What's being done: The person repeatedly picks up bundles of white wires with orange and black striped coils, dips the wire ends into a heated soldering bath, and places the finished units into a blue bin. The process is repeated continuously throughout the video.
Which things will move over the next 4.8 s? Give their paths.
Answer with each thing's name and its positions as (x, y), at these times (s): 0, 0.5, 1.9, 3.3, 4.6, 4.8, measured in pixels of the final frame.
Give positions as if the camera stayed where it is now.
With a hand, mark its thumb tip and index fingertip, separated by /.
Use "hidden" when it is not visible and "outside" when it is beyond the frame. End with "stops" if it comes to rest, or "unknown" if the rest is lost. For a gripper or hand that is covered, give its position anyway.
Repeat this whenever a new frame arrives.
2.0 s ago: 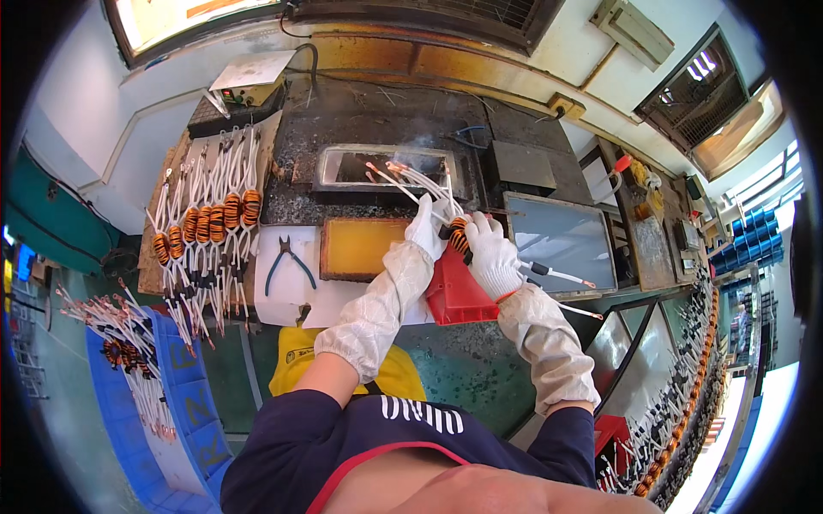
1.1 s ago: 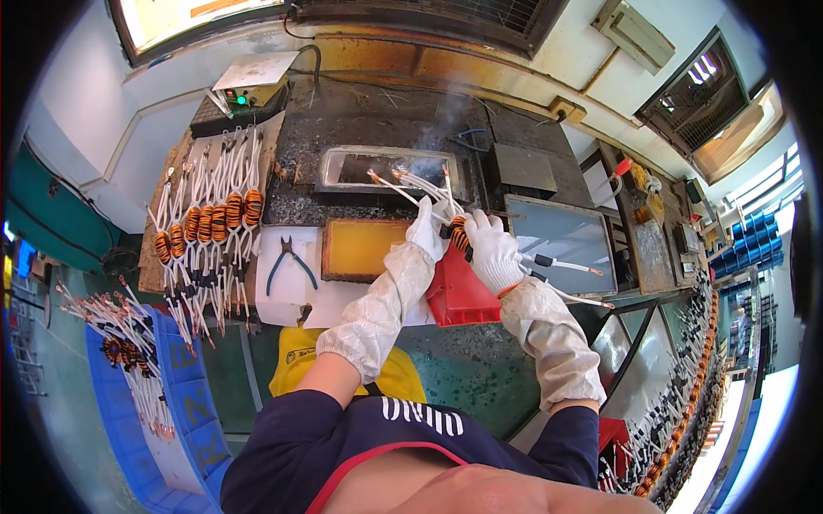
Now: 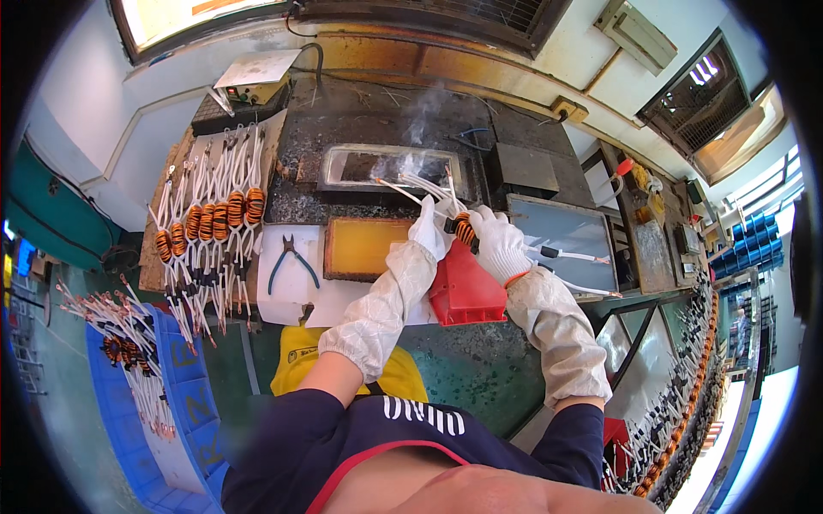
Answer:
orange and black coil with white wires: (463, 229) (463, 228) (461, 229) (461, 229) (479, 233) (489, 246)
left hand: (426, 199)/(450, 200) (443, 207)/(448, 198) (445, 208)/(448, 198) (434, 201)/(446, 199) (451, 202)/(467, 201) (460, 211)/(477, 211)
right hand: (479, 243)/(477, 222) (480, 243)/(476, 219) (478, 240)/(475, 222) (477, 239)/(476, 222) (495, 245)/(495, 228) (503, 262)/(503, 239)

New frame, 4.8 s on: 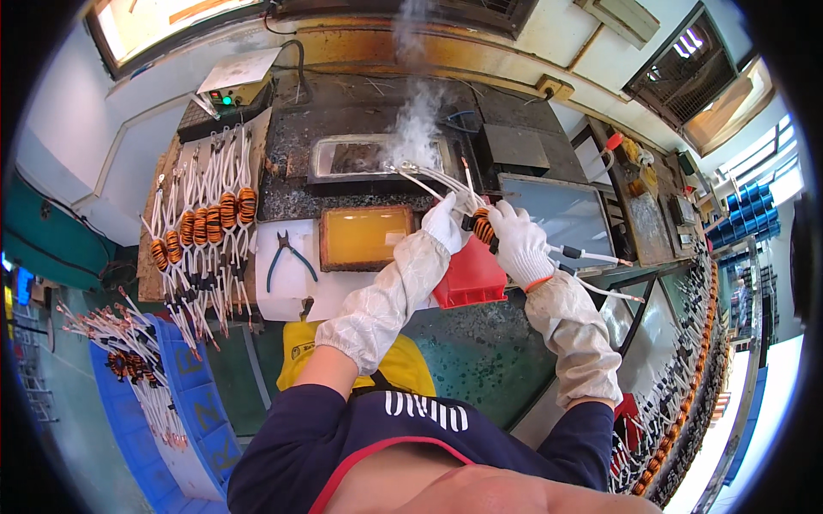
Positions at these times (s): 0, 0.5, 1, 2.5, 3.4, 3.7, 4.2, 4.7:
orange and black coil with white wires: (484, 226) (501, 219) (464, 192) (461, 189) (464, 194) (468, 191) (440, 201) (280, 212)
left hand: (452, 194)/(469, 192) (449, 181)/(460, 180) (464, 276)/(464, 264) (455, 284)/(460, 278) (455, 283)/(459, 278) (456, 281)/(459, 276) (431, 205)/(437, 201) (278, 211)/(282, 199)
right hand: (498, 240)/(496, 218) (493, 231)/(496, 214) (470, 189)/(461, 192) (468, 184)/(459, 190) (471, 189)/(462, 192) (476, 189)/(464, 189) (449, 203)/(435, 201) (423, 228)/(416, 218)

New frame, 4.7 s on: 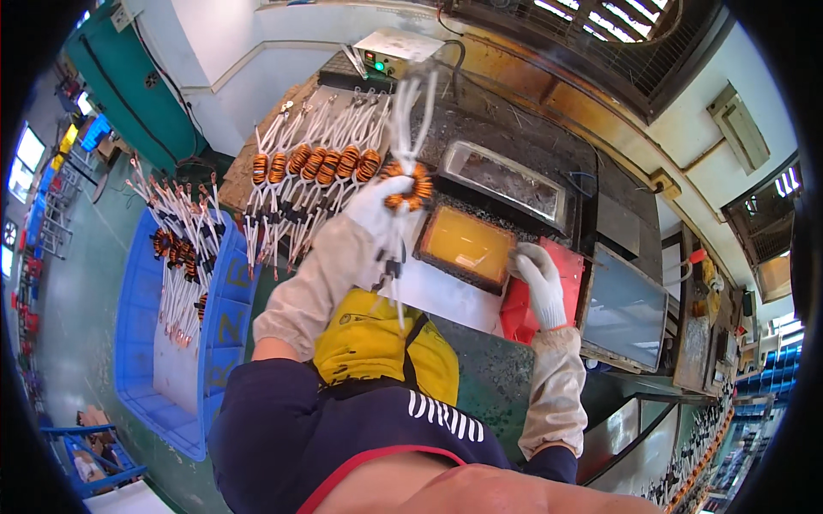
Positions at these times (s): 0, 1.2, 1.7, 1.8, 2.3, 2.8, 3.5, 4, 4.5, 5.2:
orange and black coil with white wires: (406, 185) (300, 163) (302, 164) (303, 162) (302, 162) (300, 161) (300, 176) (299, 176) (300, 174) (293, 187)
left hand: (406, 183)/(412, 175) (322, 177)/(296, 169) (318, 176)/(285, 165) (319, 173)/(283, 161) (321, 177)/(292, 151) (330, 178)/(295, 152) (322, 192)/(287, 170) (324, 190)/(288, 170) (322, 191)/(288, 169) (312, 223)/(299, 202)
right hand: (524, 259)/(520, 248) (554, 286)/(553, 281) stops

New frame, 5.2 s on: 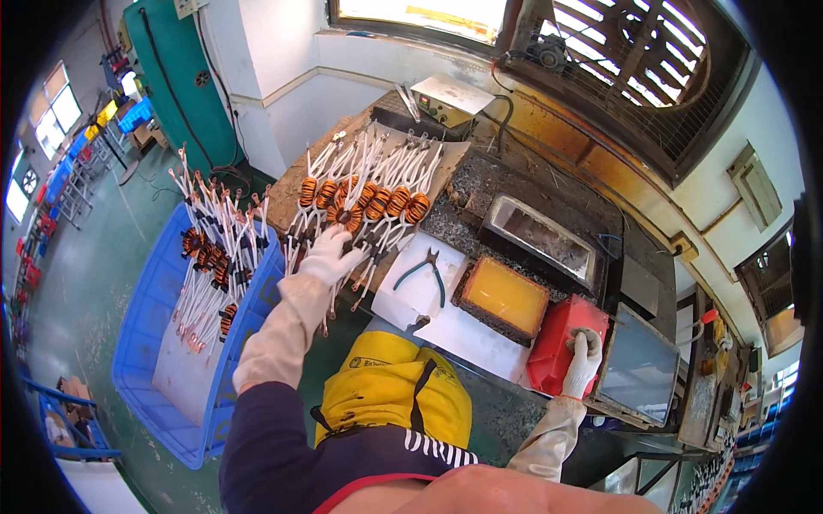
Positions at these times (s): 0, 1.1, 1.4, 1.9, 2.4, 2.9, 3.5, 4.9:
orange and black coil with white wires: (228, 320) (232, 315) (231, 315) (231, 315) (217, 316) (130, 292) (382, 378) (381, 378)
left hand: (359, 255)/(347, 232) (241, 320)/(229, 314) (238, 324)/(224, 318) (238, 324)/(224, 319) (204, 317)/(207, 320) (106, 302)/(116, 305) (379, 360)/(368, 364) (309, 332)/(323, 336)
right hand: (583, 337)/(581, 333) (591, 336)/(590, 331) (589, 336)/(589, 331) (589, 336)/(588, 331) (585, 333)/(583, 329) (587, 327)/(586, 319) (392, 390)/(389, 351) (381, 388)/(380, 362)

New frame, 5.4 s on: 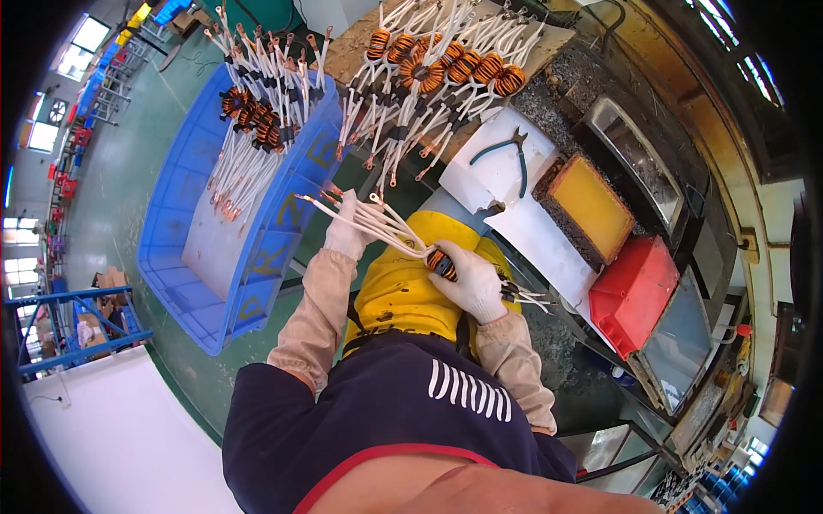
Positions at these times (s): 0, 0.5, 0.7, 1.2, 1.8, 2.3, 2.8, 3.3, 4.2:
left hand: (347, 191)/(374, 207) (402, 223)/(405, 224) (405, 223)/(400, 224) (399, 231)/(398, 217) (376, 215)/(386, 215) (397, 200)/(404, 200) (383, 198)/(394, 204) (388, 198)/(399, 213) (306, 192)/(339, 187)

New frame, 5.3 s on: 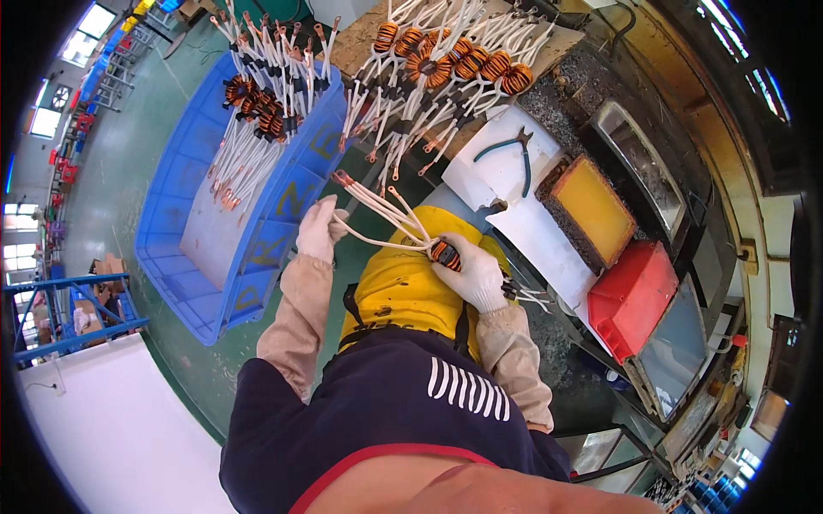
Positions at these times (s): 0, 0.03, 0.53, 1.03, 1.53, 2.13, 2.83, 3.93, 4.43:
orange and black coil with white wires: (445, 254) (445, 254) (444, 254) (445, 254) (445, 253) (450, 257) (457, 262) (599, 371) (600, 358)
left hand: (330, 199)/(336, 199) (330, 199)/(335, 198) (337, 198)/(352, 204) (370, 215)/(380, 223) (361, 218)/(379, 228) (351, 222)/(370, 227) (356, 223)/(378, 231) (588, 263)/(604, 284) unknown
right hand: (441, 265)/(447, 236) (441, 265)/(447, 236) (440, 266)/(446, 237) (440, 267)/(446, 238) (441, 266)/(447, 237) (458, 283)/(465, 251) (458, 274)/(463, 253) (588, 367)/(609, 367) (592, 355)/(612, 352)

